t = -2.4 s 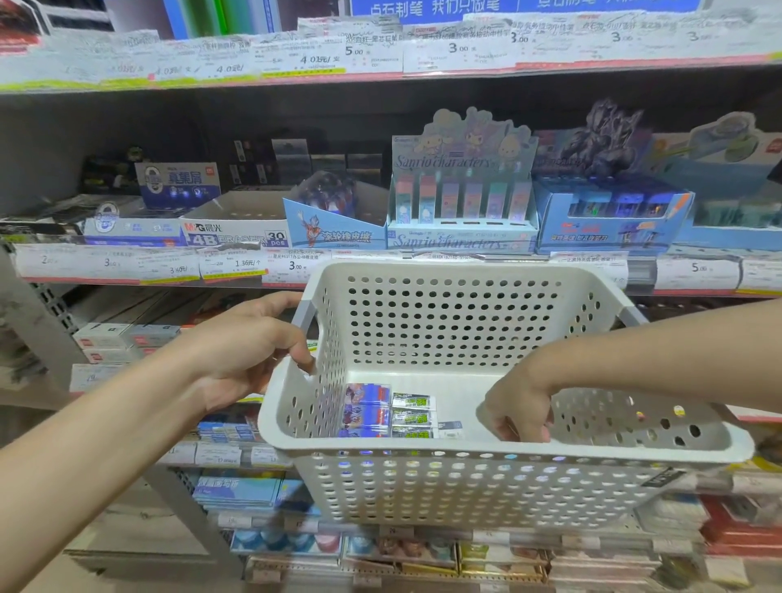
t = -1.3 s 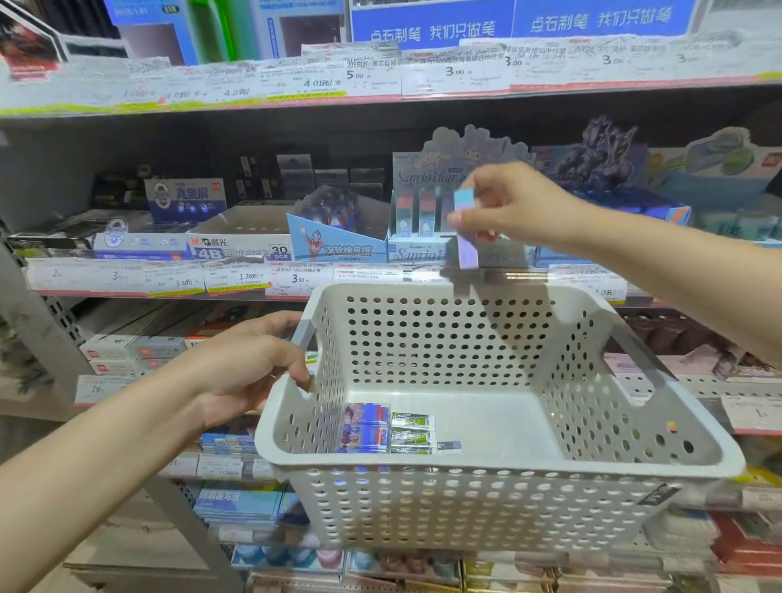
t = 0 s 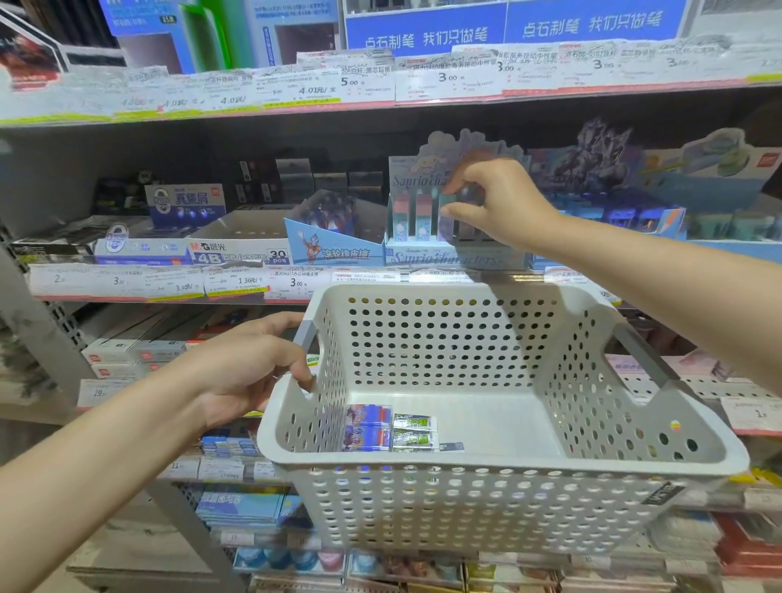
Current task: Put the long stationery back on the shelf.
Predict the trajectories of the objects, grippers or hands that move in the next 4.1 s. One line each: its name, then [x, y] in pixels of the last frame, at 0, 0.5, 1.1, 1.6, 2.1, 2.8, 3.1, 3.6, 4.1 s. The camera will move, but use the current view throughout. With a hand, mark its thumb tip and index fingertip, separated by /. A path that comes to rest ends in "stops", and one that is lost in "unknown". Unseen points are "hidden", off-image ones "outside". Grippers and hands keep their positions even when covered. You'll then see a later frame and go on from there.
long pink and lilac eraser: hidden hidden hidden hidden [519, 468] [468, 213] [466, 204] [469, 214] [470, 216]
right hand: [440, 202]/[448, 191] [446, 203]/[442, 197] [535, 461]/[530, 457] unknown

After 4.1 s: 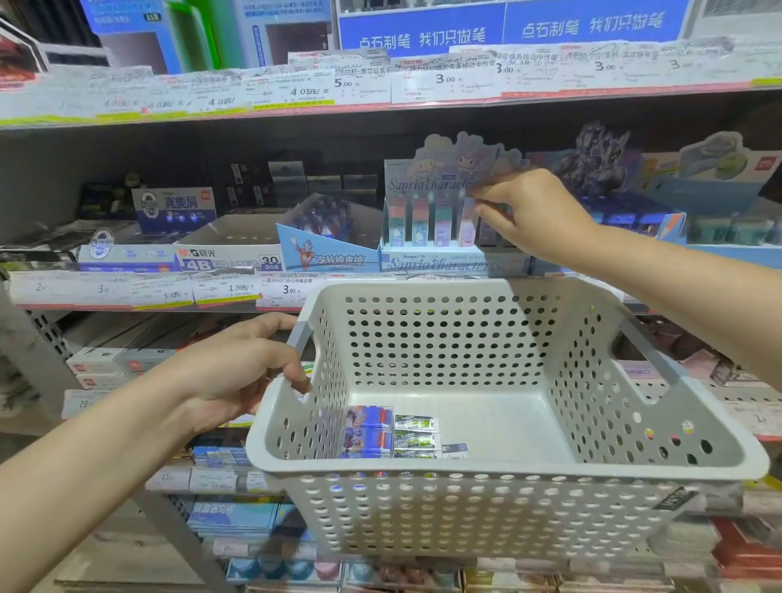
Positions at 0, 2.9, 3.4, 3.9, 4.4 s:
white perforated plastic basket: [479, 416] [493, 437] [483, 427] [493, 421] [488, 418]
long teal and purple eraser: hidden hidden [489, 342] [514, 195] [490, 210]
left hand: [299, 388]/[328, 344] [311, 394]/[341, 353] [308, 390]/[338, 345] [315, 384]/[346, 340] [313, 391]/[344, 344]

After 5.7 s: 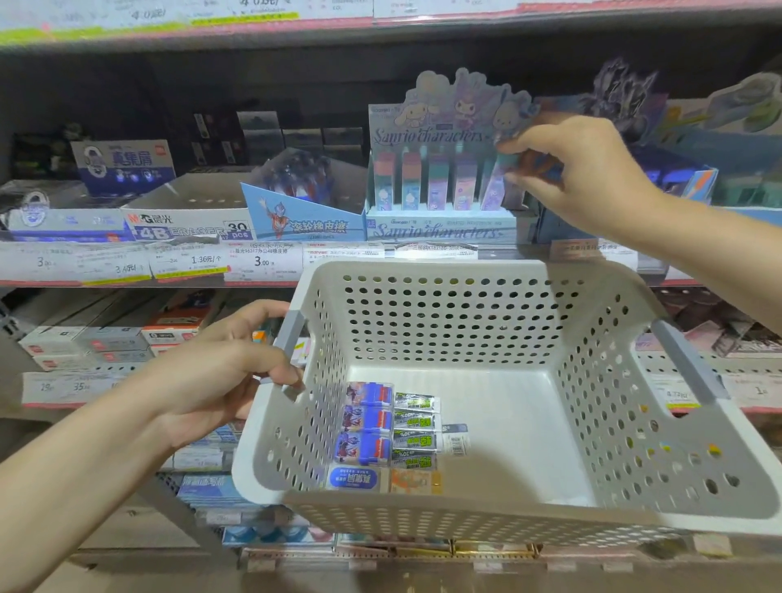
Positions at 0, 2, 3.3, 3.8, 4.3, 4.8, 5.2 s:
white perforated plastic basket: [483, 403] [482, 414] [491, 407] [495, 408] [502, 410] [495, 416] [473, 419]
long teal and purple eraser: hidden [510, 437] [529, 168] [533, 172] [522, 182] stops
left hand: [287, 390]/[324, 329] [282, 391]/[311, 336] [297, 381]/[323, 327] [287, 395]/[321, 331] [290, 397]/[325, 332] [288, 410]/[312, 340] [260, 409]/[293, 343]
right hand: [509, 173]/[501, 148] [513, 447]/[510, 442] [530, 153]/[527, 121] [528, 159]/[516, 131] [521, 176]/[517, 143] [543, 147]/[542, 144] [533, 168]/[525, 151]

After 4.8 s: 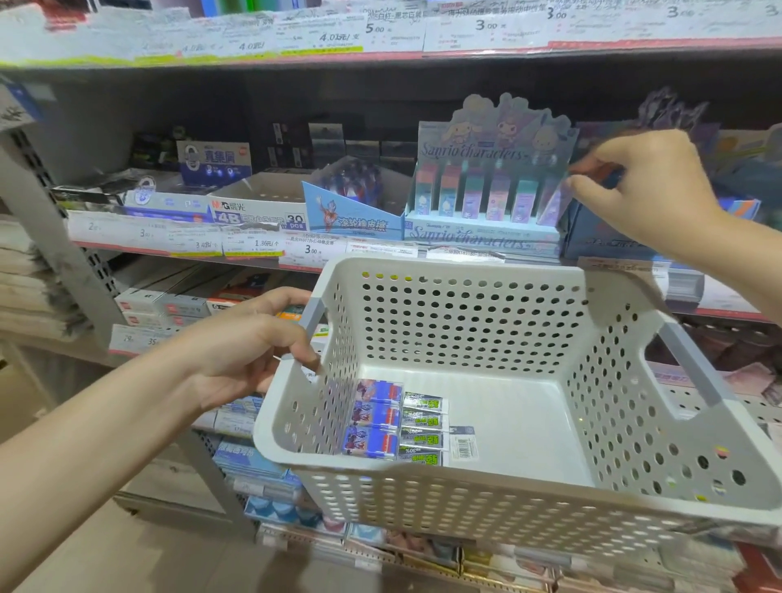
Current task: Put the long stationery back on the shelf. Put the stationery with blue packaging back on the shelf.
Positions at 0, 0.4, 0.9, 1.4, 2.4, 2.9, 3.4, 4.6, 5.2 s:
white perforated plastic basket: [495, 406] [474, 406] [353, 373] [315, 388] [357, 376] [355, 370] [353, 365] stops
long teal and purple eraser: [556, 200] [553, 200] [516, 199] stops
blue cartoon-wrapped eraser: [379, 393] [379, 393] [379, 393] [351, 382] [377, 293] [428, 184] [412, 200] [401, 198] [400, 198]
left hand: [313, 370]/[342, 316] [291, 365]/[325, 319] [199, 326]/[248, 284] [187, 336]/[234, 295] [202, 326]/[256, 288] [199, 323]/[247, 284] [195, 322]/[248, 282] stops
right hand: [573, 167]/[575, 164] [562, 186]/[557, 170] [450, 173]/[468, 158] [303, 372]/[308, 371] [301, 272]/[296, 262] [374, 187]/[376, 171] [366, 196]/[370, 194] [366, 189]/[368, 198] [378, 193]/[377, 199]

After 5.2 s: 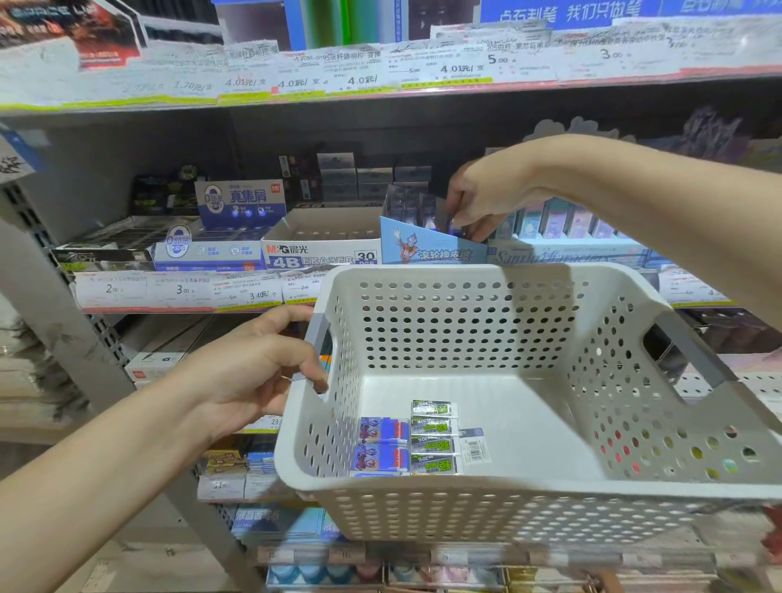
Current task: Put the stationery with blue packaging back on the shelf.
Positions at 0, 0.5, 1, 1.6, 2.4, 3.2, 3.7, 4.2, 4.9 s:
blue cartoon-wrapped eraser: [384, 430] [384, 430] [384, 430] [392, 431] [486, 207] [475, 222] stops
blue cartoon-wrapped eraser: [381, 457] [381, 457] [381, 457] [381, 457] [381, 457] [381, 457] [381, 457] [385, 457] [383, 360]
left hand: [315, 385]/[344, 327] [316, 387]/[344, 327] [326, 388]/[349, 327] [336, 387]/[354, 327] [327, 393]/[352, 332] [327, 397]/[352, 328] [330, 388]/[353, 329] [327, 382]/[351, 328] [325, 383]/[350, 325]
right hand: [456, 221]/[450, 227] [454, 202]/[442, 207] [408, 309]/[438, 317] [402, 437]/[417, 431] [477, 185]/[481, 194] [467, 233]/[478, 235] [472, 216]/[472, 198] [396, 458]/[397, 435] [388, 355]/[398, 352]

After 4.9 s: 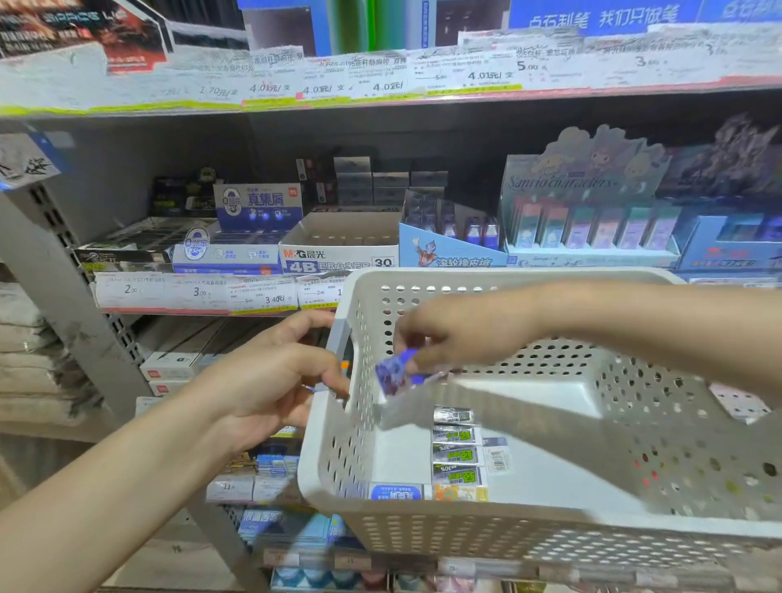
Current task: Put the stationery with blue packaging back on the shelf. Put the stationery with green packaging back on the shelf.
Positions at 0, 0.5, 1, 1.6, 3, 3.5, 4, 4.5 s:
white perforated plastic basket: [532, 418] [526, 416] [524, 418] [525, 418] [539, 433] [524, 452] [337, 469] [124, 475]
blue cartoon-wrapped eraser: [401, 370] [482, 196] [476, 212] [475, 213] [485, 221] hidden hidden hidden
pair of green-label erasers: [453, 425] [453, 425] [453, 425] [453, 425] [453, 425] [449, 469] [283, 474] [30, 435]
left hand: [341, 393]/[368, 334] [336, 395]/[360, 335] [332, 389]/[361, 333] [334, 393]/[363, 332] [343, 415]/[366, 351] [327, 452]/[344, 374] [125, 452]/[194, 374] outside/[23, 374]
right hand: [405, 365]/[414, 362] [473, 193]/[475, 193] [460, 222]/[471, 228] [467, 213]/[460, 218] [475, 429]/[414, 432] [462, 444]/[408, 456] [354, 453]/[310, 455] [180, 417]/[163, 406]

